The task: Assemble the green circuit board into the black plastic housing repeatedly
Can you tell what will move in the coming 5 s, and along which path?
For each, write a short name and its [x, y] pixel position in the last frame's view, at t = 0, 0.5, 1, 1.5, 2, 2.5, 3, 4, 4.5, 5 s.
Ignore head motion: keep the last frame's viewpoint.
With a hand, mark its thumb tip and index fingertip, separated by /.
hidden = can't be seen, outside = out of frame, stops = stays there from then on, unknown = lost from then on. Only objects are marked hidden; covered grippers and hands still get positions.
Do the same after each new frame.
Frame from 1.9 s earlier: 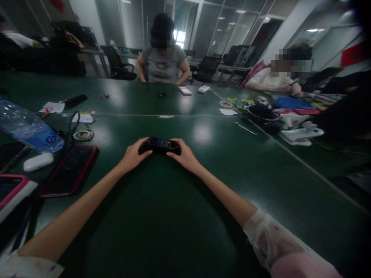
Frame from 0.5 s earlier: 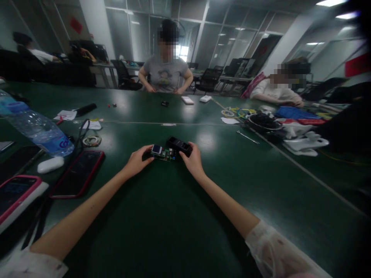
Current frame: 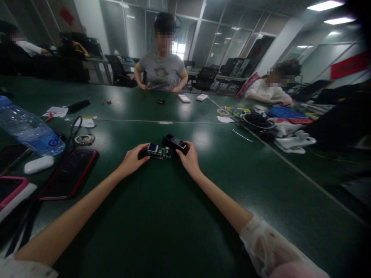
black plastic housing cover: [176, 144] [170, 141] [163, 147] [159, 151] [162, 152] [163, 152] [172, 140] [176, 144] stops
right hand: [177, 150]/[183, 142] [174, 150]/[180, 138] [168, 156]/[172, 143] [167, 156]/[178, 136] [166, 161]/[166, 147] [167, 160]/[167, 146] [174, 150]/[180, 138] [184, 144]/[192, 136] [182, 145]/[187, 138] [178, 149]/[185, 142]

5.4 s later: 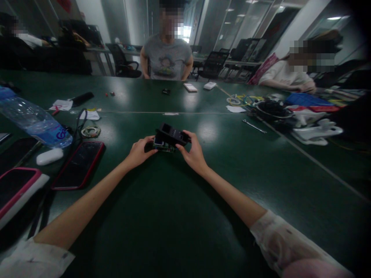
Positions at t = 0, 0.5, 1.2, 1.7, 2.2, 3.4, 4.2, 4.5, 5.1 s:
black plastic housing cover: [173, 135] [171, 138] [168, 144] [168, 145] [168, 143] [170, 140] [186, 135] stops
right hand: [178, 145]/[182, 131] [176, 147]/[178, 133] [172, 151]/[176, 135] [173, 153]/[174, 136] [173, 151]/[174, 137] [175, 148]/[177, 134] [188, 141]/[195, 133] stops

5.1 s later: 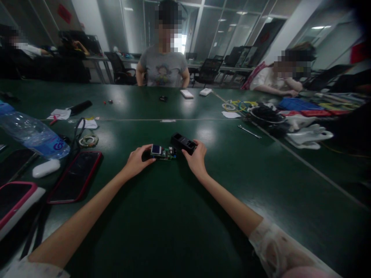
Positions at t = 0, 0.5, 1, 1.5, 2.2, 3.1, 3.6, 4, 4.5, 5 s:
black plastic housing cover: [184, 144] [184, 138] [168, 146] [165, 151] [166, 152] [167, 151] [167, 150] [168, 150] [175, 139] [183, 142]
right hand: [185, 150]/[193, 141] [185, 146]/[193, 137] [174, 155]/[176, 141] [172, 158]/[172, 144] [170, 161]/[172, 146] [171, 159]/[174, 146] [171, 158]/[174, 145] [172, 158]/[175, 144] [178, 150]/[185, 139] [184, 149]/[192, 141]

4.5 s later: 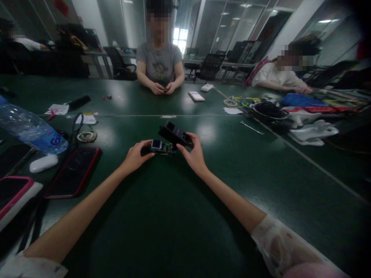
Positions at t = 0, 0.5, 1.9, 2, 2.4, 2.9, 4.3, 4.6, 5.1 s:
black plastic housing cover: [176, 134] [184, 137] [184, 134] [180, 134] [169, 141] [167, 143] [167, 147] stops
right hand: [178, 145]/[186, 134] [185, 144]/[193, 137] [185, 141]/[193, 133] [183, 142]/[190, 132] [175, 149]/[178, 135] [173, 152]/[174, 138] stops

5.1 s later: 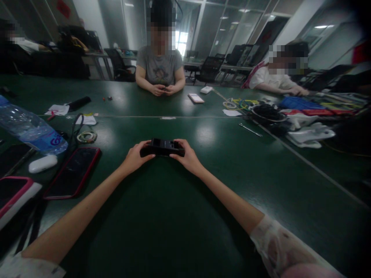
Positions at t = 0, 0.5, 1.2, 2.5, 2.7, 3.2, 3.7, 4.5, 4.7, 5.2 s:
black plastic housing cover: [168, 148] [169, 143] [183, 139] [184, 138] [180, 134] [166, 142] [166, 145] [165, 149] stops
right hand: [171, 155]/[174, 141] [173, 152]/[177, 139] [184, 146]/[192, 138] [185, 145]/[193, 137] [183, 144]/[190, 134] [174, 151]/[177, 137] [172, 154]/[174, 139] [170, 157]/[172, 144] stops

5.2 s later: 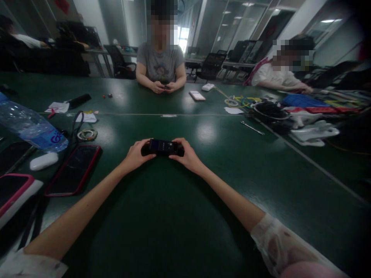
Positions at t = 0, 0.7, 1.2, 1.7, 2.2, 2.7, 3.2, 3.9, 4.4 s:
black plastic housing cover: [166, 148] [166, 147] [166, 147] [168, 144] [169, 140] [182, 137] [181, 139] [176, 133] [168, 140]
right hand: [171, 156]/[173, 143] [171, 156]/[173, 143] [172, 155]/[174, 142] [172, 154]/[175, 140] [173, 150]/[179, 137] [183, 143]/[192, 135] [183, 145]/[191, 134] [180, 143]/[187, 131] [174, 150]/[177, 134]

